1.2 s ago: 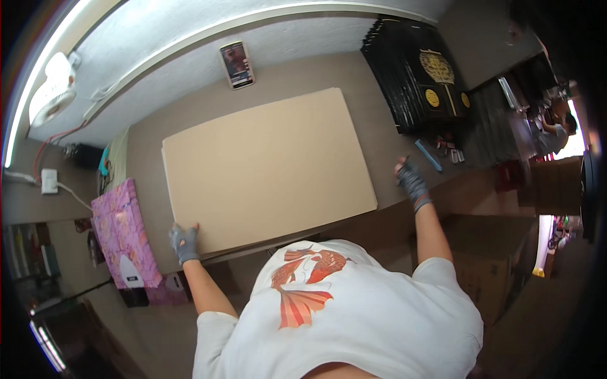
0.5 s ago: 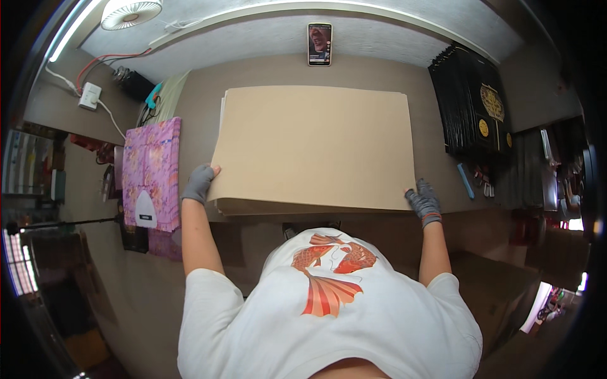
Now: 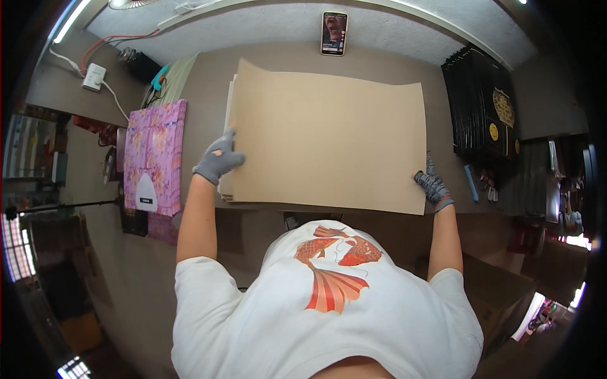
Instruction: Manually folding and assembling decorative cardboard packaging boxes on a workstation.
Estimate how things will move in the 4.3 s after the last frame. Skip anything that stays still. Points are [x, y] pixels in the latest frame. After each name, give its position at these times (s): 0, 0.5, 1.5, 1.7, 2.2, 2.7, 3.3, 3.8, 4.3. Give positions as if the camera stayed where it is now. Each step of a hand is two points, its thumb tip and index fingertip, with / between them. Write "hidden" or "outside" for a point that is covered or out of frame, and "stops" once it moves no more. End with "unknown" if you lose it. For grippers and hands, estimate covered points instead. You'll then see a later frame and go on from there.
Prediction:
black and gold printed cardboard sheet with brown backing: [328, 140] [346, 143] [329, 145] [321, 144] stops
left hand: [243, 154]/[236, 125] [315, 173]/[312, 134] [299, 186]/[311, 132] [300, 185]/[307, 127] [302, 186]/[307, 128] [303, 185]/[308, 128] [320, 174]/[316, 128] [318, 176]/[318, 132] [314, 166]/[314, 141]
right hand: [412, 174]/[418, 159] [423, 162]/[425, 141] [401, 149]/[394, 127] [331, 150]/[327, 132] [329, 156]/[326, 138] [326, 160]/[327, 137] [324, 161]/[330, 135] [323, 151]/[331, 124] [337, 101]/[353, 80]

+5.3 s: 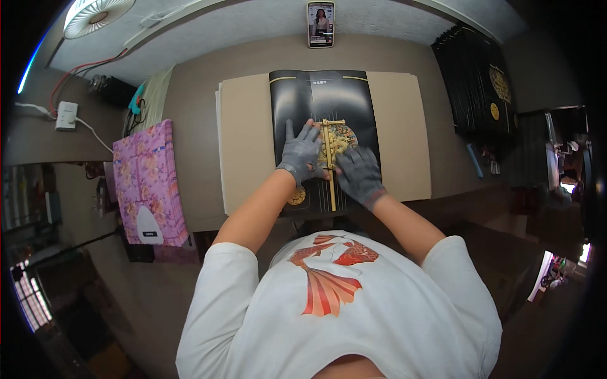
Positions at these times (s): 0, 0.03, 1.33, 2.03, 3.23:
left hand: [329, 179]/[317, 133] [329, 179]/[317, 133] [313, 229]/[309, 190] [324, 168]/[310, 122] [327, 175]/[317, 129]
right hand: [340, 178]/[341, 158] [334, 164]/[335, 144] [329, 149]/[328, 128] [326, 145]/[328, 126] [352, 201]/[349, 172]

